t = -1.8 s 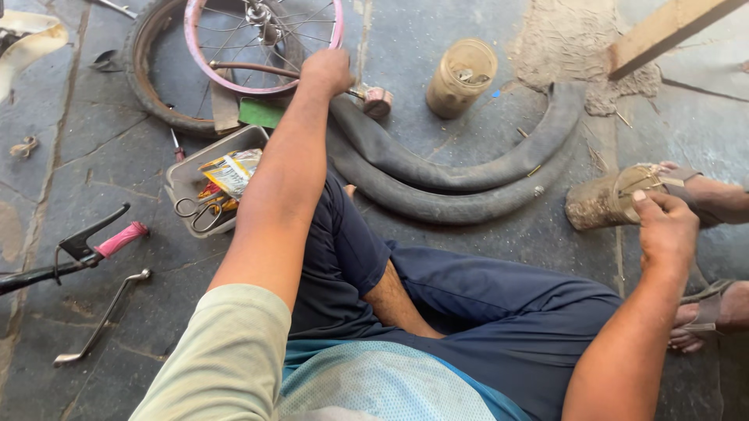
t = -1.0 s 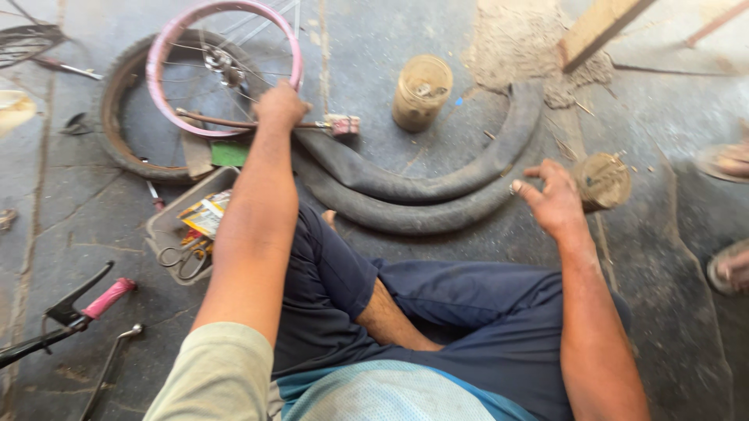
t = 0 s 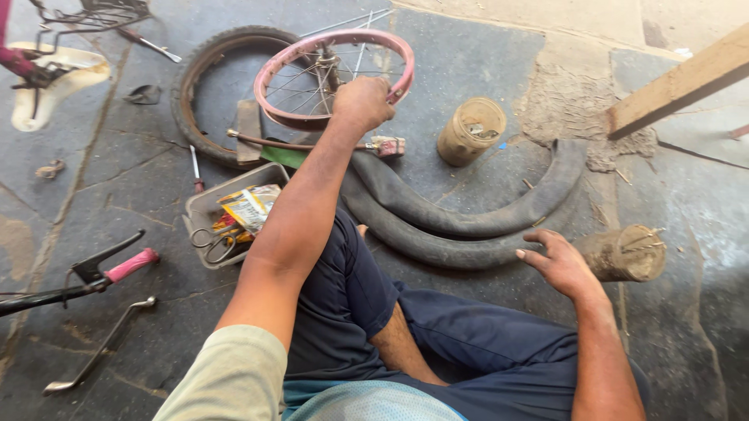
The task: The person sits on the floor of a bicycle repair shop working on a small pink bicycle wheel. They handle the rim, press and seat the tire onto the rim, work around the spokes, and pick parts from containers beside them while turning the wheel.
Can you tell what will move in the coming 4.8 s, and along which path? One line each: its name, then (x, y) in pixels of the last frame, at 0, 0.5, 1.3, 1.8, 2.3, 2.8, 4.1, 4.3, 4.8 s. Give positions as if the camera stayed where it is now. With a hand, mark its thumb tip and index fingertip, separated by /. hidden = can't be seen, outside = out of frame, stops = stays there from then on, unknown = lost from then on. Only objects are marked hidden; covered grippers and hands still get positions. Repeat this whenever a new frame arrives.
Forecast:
small pink bicycle wheel: (334, 77) (375, 95) (379, 93) (432, 129) (432, 132) (436, 139) stops
open plastic jar of small metal parts: (472, 132) (472, 132) (496, 157) (521, 202) (514, 208) (521, 195) (544, 205) stops
folded grey rubber inner tube: (466, 239) (466, 239) (466, 239) (466, 239) (466, 239) (466, 239) (530, 239) (549, 243) (682, 355)
left hand: (386, 112)/(383, 99) (412, 137)/(412, 124) (423, 132)/(407, 129) (439, 187)/(435, 175) (436, 193)/(431, 174) (455, 204)/(453, 183) (488, 242)/(497, 221) (516, 239)/(522, 214) (747, 390)/(727, 344)
right hand: (521, 254)/(529, 236) (499, 217)/(516, 187) (493, 172)/(509, 166) (512, 235)/(527, 225) (515, 248)/(517, 234) (502, 220)/(527, 205) (589, 242)/(586, 224) (634, 281)/(620, 225) (721, 360)/outside

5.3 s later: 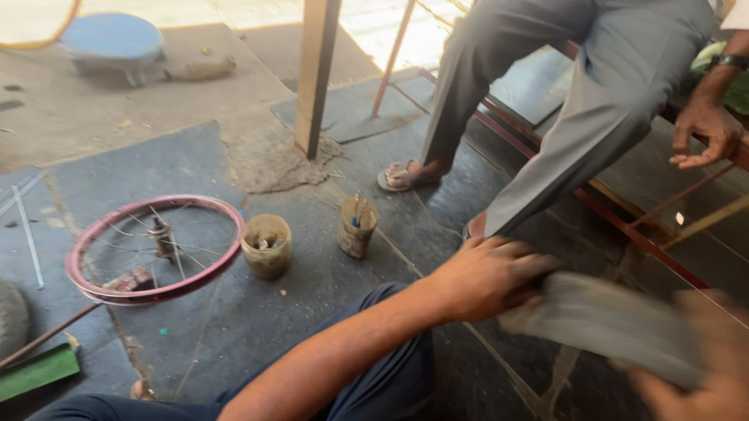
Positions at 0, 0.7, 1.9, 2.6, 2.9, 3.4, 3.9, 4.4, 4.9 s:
open plastic jar of small metal parts: (267, 246) (267, 246) (285, 244) (240, 262) (259, 260) (264, 258) (284, 270) (290, 287) (293, 294)
folded grey rubber inner tube: (609, 327) (479, 323) stops
left hand: (535, 304)/(552, 267) (197, 291)/(183, 269) (223, 285)/(218, 277) (179, 266)/(233, 246) (227, 254)/(219, 243) (251, 263)/(216, 240) (255, 277)/(244, 271) (284, 292)/(273, 283) (292, 292)/(267, 256)
right hand: (588, 349)/(637, 299) (326, 273)/(324, 240) (281, 269)/(297, 247) (253, 287)/(261, 232) (310, 231)/(282, 238) (315, 232)/(286, 233) (361, 210)/(318, 211) (349, 214)/(308, 223) (333, 215)/(290, 232)

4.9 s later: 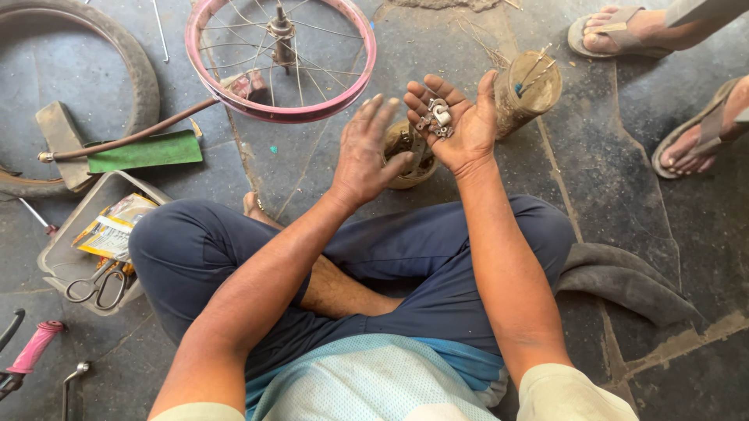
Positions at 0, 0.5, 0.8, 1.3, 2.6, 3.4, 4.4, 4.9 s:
small pink bicycle wheel: (281, 48) (281, 48) (281, 48) (281, 48) (281, 48) (280, 44) (275, 32) (273, 35)
left hand: (407, 159)/(392, 104) (409, 156)/(405, 133) (408, 132)/(413, 104) (415, 112)/(407, 105) (348, 103)/(351, 114) (256, 97)/(268, 89) (254, 78)/(256, 62) (272, 69)/(259, 30)
right hand: (499, 72)/(430, 80) (491, 72)/(423, 82) (485, 72)/(416, 87) (467, 75)/(411, 92) (412, 140)/(415, 131) (415, 130)/(422, 125) stops

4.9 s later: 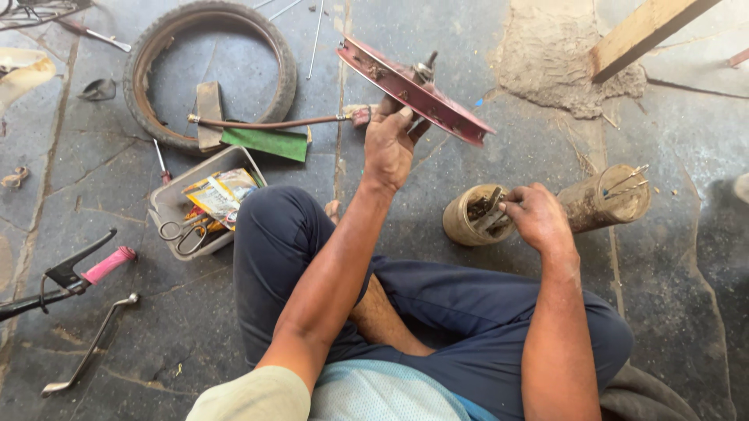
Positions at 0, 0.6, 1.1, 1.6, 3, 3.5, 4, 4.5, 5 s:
small pink bicycle wheel: (415, 90) (392, 97) (380, 106) (444, 82) (510, 118) (574, 95) (455, 129) (409, 143) (420, 146)
left hand: (407, 115)/(409, 83) (352, 96)/(359, 88) (343, 96)/(337, 98) (403, 125)/(397, 91) (300, 151)/(302, 107) (507, 324)/(472, 260) (529, 256)/(543, 246) (463, 222)/(472, 230) (449, 206)/(453, 208)
right hand: (501, 204)/(509, 200) (502, 207)/(508, 202) (517, 190)/(518, 185) (499, 181)/(496, 178) (647, 273)/(655, 282) outside (677, 282)/(680, 269) (565, 218)/(563, 204) (528, 188)/(529, 183)

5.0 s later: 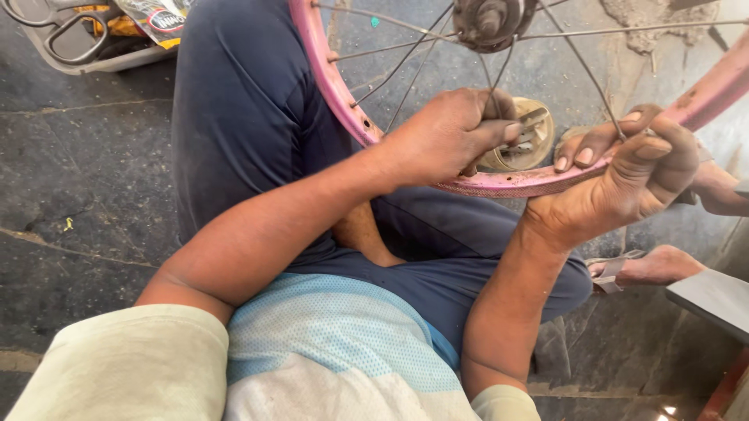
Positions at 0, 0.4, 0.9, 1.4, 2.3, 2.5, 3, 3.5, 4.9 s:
small pink bicycle wheel: (509, 18) (502, 8) (497, 8) (491, 23) (505, 18) (504, 18) (510, 63) (465, 91) (510, 110)
left hand: (518, 127)/(514, 127) (512, 109)/(515, 125) (468, 125)/(473, 137) (494, 127)/(501, 148) (507, 142)/(508, 172) (507, 153)/(506, 183) (467, 165)/(474, 185) (476, 117)/(483, 135) (516, 176)/(510, 206)
right hand: (655, 147)/(647, 137) (648, 147)/(638, 138) (648, 162)/(644, 146) (648, 164)/(642, 150) (660, 157)/(651, 146) (658, 163)/(650, 152) (583, 141)/(604, 130) (586, 152)/(581, 145) (519, 215)/(530, 220)

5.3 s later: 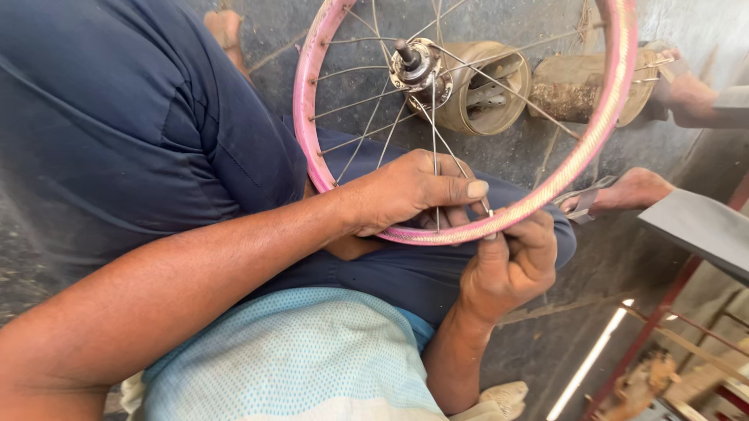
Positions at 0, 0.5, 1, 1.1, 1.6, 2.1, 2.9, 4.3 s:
small pink bicycle wheel: (456, 76) (448, 67) (449, 63) (449, 62) (455, 68) (452, 64) (455, 71) (463, 69)
left hand: (482, 187)/(478, 213) (484, 180)/(478, 207) (484, 182)/(479, 210) (484, 182)/(480, 211) (454, 152)/(443, 137) (444, 186)/(461, 143) (485, 187)/(490, 186) (488, 187)/(485, 183)
right hand: (488, 221)/(502, 224) (495, 216)/(505, 217) (489, 214)/(502, 219) (491, 218)/(503, 216) (492, 217)/(498, 215) (486, 208)/(497, 206) (499, 207)/(510, 209) (495, 202)/(515, 200)

